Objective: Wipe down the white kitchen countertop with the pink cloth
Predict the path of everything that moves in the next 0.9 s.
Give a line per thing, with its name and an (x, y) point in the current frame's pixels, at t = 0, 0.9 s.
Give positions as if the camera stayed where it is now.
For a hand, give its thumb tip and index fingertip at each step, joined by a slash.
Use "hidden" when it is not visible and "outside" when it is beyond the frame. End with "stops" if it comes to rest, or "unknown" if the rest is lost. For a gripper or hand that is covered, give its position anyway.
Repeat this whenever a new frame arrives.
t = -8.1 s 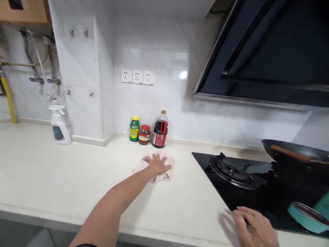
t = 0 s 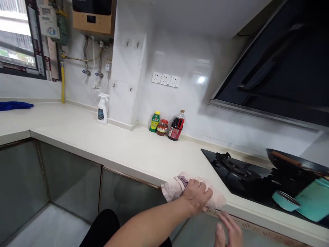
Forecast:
pink cloth: (192, 191) (122, 169)
left hand: (209, 209)/(209, 190) (127, 180)/(131, 166)
right hand: (216, 217)/(216, 205) (149, 175)/(146, 170)

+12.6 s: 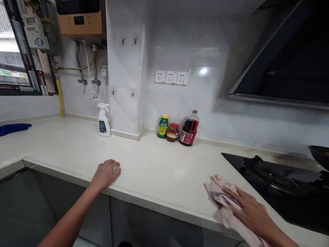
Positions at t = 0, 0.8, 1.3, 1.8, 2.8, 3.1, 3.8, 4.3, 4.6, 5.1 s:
pink cloth: (229, 204) (188, 198) (242, 193) (196, 180) (222, 167) (201, 157) (136, 161) (191, 166) (214, 176) (133, 186)
left hand: (118, 169)/(119, 167) (119, 168)/(118, 164) (119, 168)/(118, 164) (119, 167)/(118, 163) (119, 170)/(117, 165) (119, 170)/(117, 166) (118, 167)/(118, 162) (119, 167)/(118, 165) (121, 168)/(119, 164) (125, 167)/(125, 165)
right hand: (229, 205)/(221, 193) (193, 203)/(186, 192) (241, 188)/(244, 181) (185, 179)/(185, 171) (216, 162)/(218, 156) (195, 154)/(195, 151) (132, 163)/(131, 158) (189, 165)/(187, 160) (208, 174)/(209, 169) (127, 192)/(131, 180)

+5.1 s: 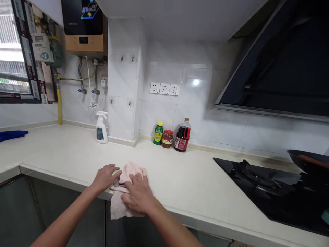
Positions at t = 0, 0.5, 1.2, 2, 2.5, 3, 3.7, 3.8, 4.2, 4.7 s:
pink cloth: (129, 189) (164, 196) (189, 202) (242, 205) (301, 242) (210, 213) (211, 194) (217, 201) (223, 205) (153, 200)
left hand: (121, 172)/(121, 170) (136, 171)/(137, 171) (140, 180)/(138, 176) (138, 176)/(136, 174) (139, 179)/(137, 174) (140, 179)/(138, 175) (138, 178)/(137, 175) stops
right hand: (123, 195)/(127, 184) (166, 221)/(165, 201) (191, 212)/(189, 203) (240, 202)/(244, 201) outside/(302, 228) (216, 221)/(205, 201) (211, 183)/(212, 177) (225, 187)/(228, 183) (208, 195)/(211, 187) (132, 219)/(130, 198)

